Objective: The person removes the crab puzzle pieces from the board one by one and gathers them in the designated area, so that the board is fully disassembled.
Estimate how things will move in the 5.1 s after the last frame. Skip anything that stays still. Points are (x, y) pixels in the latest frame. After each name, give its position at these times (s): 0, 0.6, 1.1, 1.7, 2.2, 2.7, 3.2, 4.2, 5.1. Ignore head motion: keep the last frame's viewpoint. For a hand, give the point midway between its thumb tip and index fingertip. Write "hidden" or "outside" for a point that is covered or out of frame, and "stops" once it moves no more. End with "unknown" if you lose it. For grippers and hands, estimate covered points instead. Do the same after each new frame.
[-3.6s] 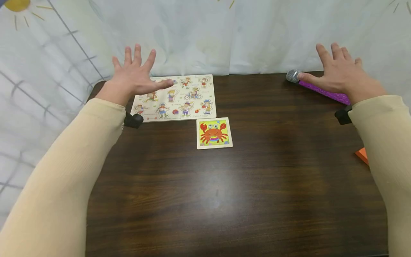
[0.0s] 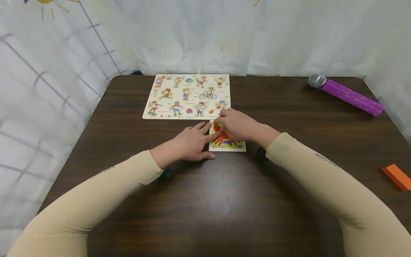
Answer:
yellow jigsaw piece with red crab claw: (217, 128) (217, 129) (217, 129) (217, 128) (217, 128) (217, 127) (221, 121) (265, 127) (264, 126)
right hand: (212, 128) (211, 127) (211, 126) (211, 126) (211, 124) (211, 123) (216, 117) (259, 122) (261, 123)

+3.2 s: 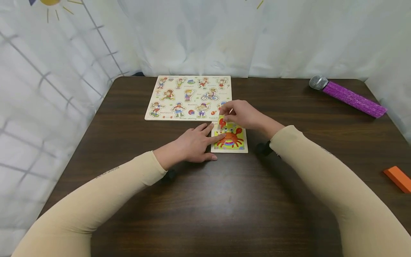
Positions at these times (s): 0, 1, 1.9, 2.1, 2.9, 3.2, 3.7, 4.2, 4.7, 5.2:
yellow jigsaw piece with red crab claw: (223, 122) (266, 128) stops
right hand: (218, 118) (261, 123) (263, 124) (258, 122) (219, 132) (219, 132) (218, 131) (219, 126) stops

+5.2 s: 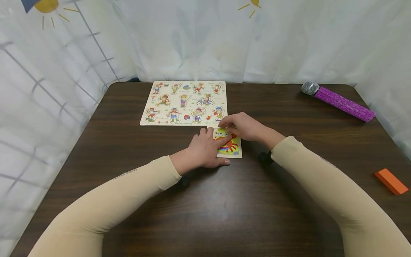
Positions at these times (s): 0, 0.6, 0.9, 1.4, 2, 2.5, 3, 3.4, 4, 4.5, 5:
yellow jigsaw piece with crab eyes: (222, 133) (222, 132) (225, 126) (263, 122) (276, 130) stops
right hand: (217, 130) (216, 131) (220, 126) (261, 121) (273, 129) (273, 131) (273, 132) (273, 132) (264, 128) (229, 137) (227, 139)

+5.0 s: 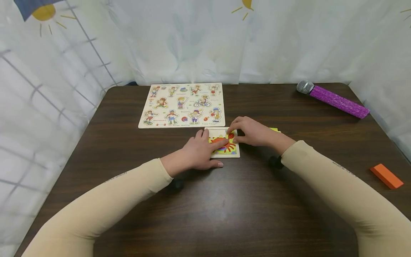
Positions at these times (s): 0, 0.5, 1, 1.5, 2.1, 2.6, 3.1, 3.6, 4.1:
jigsaw piece with red claw and blue corner: (231, 136) (232, 136) (231, 135) (231, 133) (245, 124) (277, 120) (296, 130) (292, 132) (292, 133)
right hand: (225, 139) (224, 140) (224, 139) (222, 132) (240, 123) (272, 120) (291, 129) (288, 132) (288, 134)

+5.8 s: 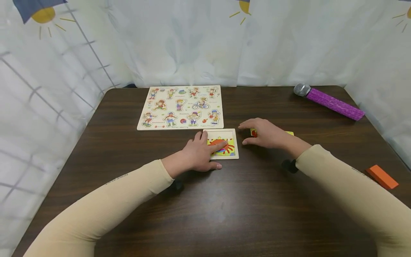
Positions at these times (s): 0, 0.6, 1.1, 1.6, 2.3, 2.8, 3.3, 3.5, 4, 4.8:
yellow jigsaw piece with crab legs: (213, 143) (213, 143) (213, 143) (213, 143) (211, 143) (210, 142) (234, 129) (250, 131) (257, 143) (256, 145)
right hand: (237, 136) (227, 142) (219, 142) (209, 143) (207, 141) (206, 142) (231, 129) (247, 130) (255, 143) (255, 146)

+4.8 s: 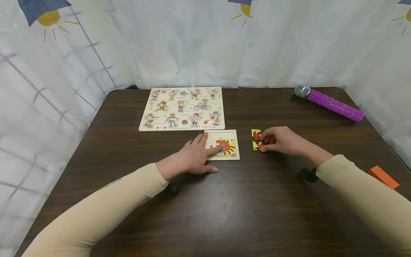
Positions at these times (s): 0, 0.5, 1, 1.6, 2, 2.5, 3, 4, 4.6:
jigsaw piece with orange crab body: (222, 144) (222, 144) (222, 144) (222, 144) (222, 144) (222, 144) (222, 144) (222, 142) (257, 134)
right hand: (256, 146) (255, 148) (255, 148) (230, 140) (216, 144) (216, 144) (217, 141) (216, 141) (252, 133)

